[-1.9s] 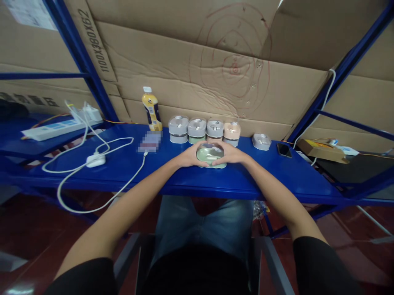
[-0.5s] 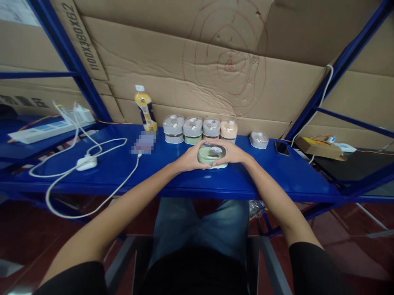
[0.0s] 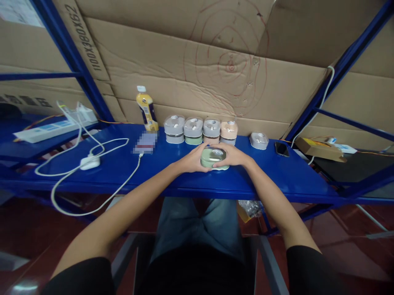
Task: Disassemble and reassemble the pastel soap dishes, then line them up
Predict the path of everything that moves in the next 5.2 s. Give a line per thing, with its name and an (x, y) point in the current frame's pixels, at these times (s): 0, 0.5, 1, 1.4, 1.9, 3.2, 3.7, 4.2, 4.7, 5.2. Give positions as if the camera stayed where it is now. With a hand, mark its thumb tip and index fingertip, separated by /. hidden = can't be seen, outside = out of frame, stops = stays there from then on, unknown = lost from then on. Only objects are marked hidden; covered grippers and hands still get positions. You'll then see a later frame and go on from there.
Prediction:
green soap dish: (214, 157) (240, 152) (243, 145) (246, 141) stops
peach soap dish: (229, 129) (229, 129) (229, 129) (227, 129) (237, 123) (214, 157) (202, 148) (214, 154) (213, 156) (257, 124)
left hand: (211, 170)/(212, 142) (205, 157)/(205, 143) (205, 158)/(204, 145) (205, 158)/(205, 147) (208, 155)/(206, 143) (211, 164)/(214, 157) (200, 152)/(197, 148) (213, 165)/(210, 141) (211, 169)/(209, 143) (209, 160)/(205, 140)
right hand: (212, 168)/(207, 147) (234, 161)/(243, 149) unknown

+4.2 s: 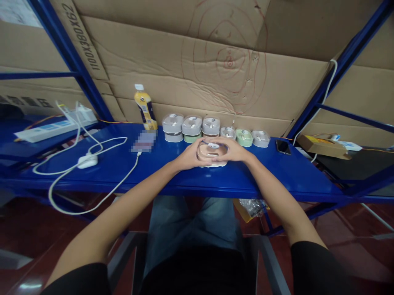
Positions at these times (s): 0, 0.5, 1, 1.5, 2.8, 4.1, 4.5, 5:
peach soap dish: (212, 152) (211, 154) (257, 121) (261, 130) stops
gray soap dish: (228, 133) (228, 133) (228, 133) (228, 133) (207, 152) (210, 151) (211, 153) (228, 152)
left hand: (212, 164)/(209, 139) (210, 168)/(208, 142) (208, 158)/(204, 138) (208, 158)/(205, 139) (209, 166)/(207, 138) (211, 162)/(207, 136) (214, 166)/(212, 138) (207, 157)/(206, 142)
right hand: (212, 161)/(206, 143) (211, 166)/(205, 145) (249, 128)/(264, 118) (254, 131)/(272, 126) (205, 164)/(204, 141) (216, 157)/(212, 138) (209, 164)/(204, 144) (227, 161)/(234, 145)

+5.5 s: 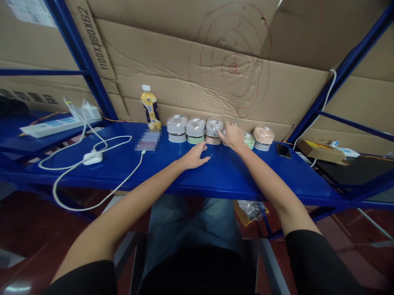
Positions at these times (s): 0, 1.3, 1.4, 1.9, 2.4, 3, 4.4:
gray soap dish: (214, 128) (216, 155) (214, 154) (217, 155) (206, 145) (215, 153) (246, 125)
left hand: (210, 158)/(209, 145) (214, 168)/(213, 143) (214, 169)/(213, 143) (215, 165)/(215, 158) (206, 151)/(202, 143) (214, 164)/(211, 141) (210, 156)/(207, 138)
right hand: (222, 132)/(227, 130) (218, 170)/(211, 146) (213, 169)/(209, 145) (231, 141)/(233, 132) (228, 152)/(228, 138) (217, 158)/(214, 138) (241, 130)/(253, 122)

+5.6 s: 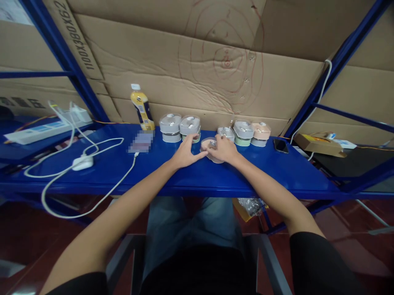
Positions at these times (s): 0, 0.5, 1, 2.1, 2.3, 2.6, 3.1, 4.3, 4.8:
peach soap dish: (211, 149) (210, 156) (202, 146) (212, 152) (213, 152) (211, 147) hidden (209, 134) (209, 134)
gray soap dish: (190, 125) (190, 125) (190, 125) (190, 125) (190, 125) (191, 125) (190, 126) (209, 154) (200, 144)
left hand: (206, 153)/(200, 137) (209, 166)/(212, 151) (201, 151)/(199, 147) (205, 160)/(204, 140) (199, 148)/(198, 135) (197, 138)/(200, 122) (193, 135)/(199, 122) (208, 165)/(210, 143) (197, 149)/(196, 148)
right hand: (204, 149)/(213, 140) (220, 149)/(218, 134) (224, 145)/(225, 133) (211, 164)/(209, 142) (215, 166)/(216, 144) (211, 156)/(219, 150) unknown

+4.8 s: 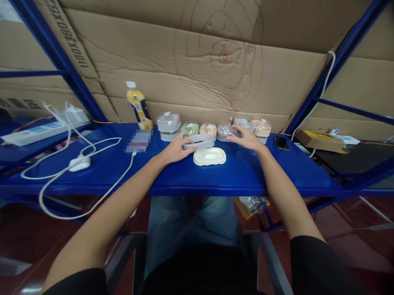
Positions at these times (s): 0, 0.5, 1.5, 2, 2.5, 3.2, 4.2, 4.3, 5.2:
gray soap dish: (199, 142) (210, 151) (209, 150) (225, 120) (223, 124) stops
green soap dish: (190, 129) (190, 129) (190, 129) (191, 132) (190, 141) (208, 156) (209, 153) (209, 152) (208, 156)
left hand: (196, 148)/(196, 147) (209, 162)/(206, 141) (206, 163)/(204, 138) (197, 142)/(197, 130) (198, 147)/(192, 138) (207, 168)/(205, 137) (209, 163)/(205, 136) (210, 165)/(205, 136) (211, 172)/(210, 140)
right hand: (226, 139)/(227, 128) (215, 157)/(210, 135) (214, 164)/(206, 142) (219, 123)/(233, 116) (205, 120)/(218, 115) (207, 156)/(207, 140) (214, 157)/(210, 136) (209, 162)/(204, 140) (205, 168)/(200, 147)

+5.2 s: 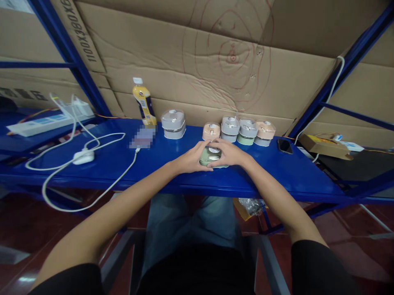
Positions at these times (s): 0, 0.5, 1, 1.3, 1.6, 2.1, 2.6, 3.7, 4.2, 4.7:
green soap dish: (211, 156) (210, 156) (192, 149) (195, 135) (195, 129) stops
gray soap dish: (173, 120) (173, 120) (173, 120) (173, 120) (172, 120) (178, 113) (212, 151) (213, 151) (215, 154) (213, 157)
left hand: (213, 172)/(213, 140) (211, 172)/(210, 141) (192, 162)/(188, 149) (196, 143)/(193, 136) (195, 129)/(193, 120) (184, 123)/(173, 107) (212, 165)/(213, 137) (212, 163)/(210, 138) (213, 169)/(213, 138) (212, 170)/(215, 142)
right hand: (207, 168)/(203, 147) (208, 168)/(202, 147) (204, 155)/(206, 144) (210, 151)/(212, 145) (210, 151)/(212, 146) (214, 145)/(216, 142) (209, 166)/(207, 141) (218, 160)/(213, 138) (213, 165)/(206, 145) (211, 171)/(205, 147)

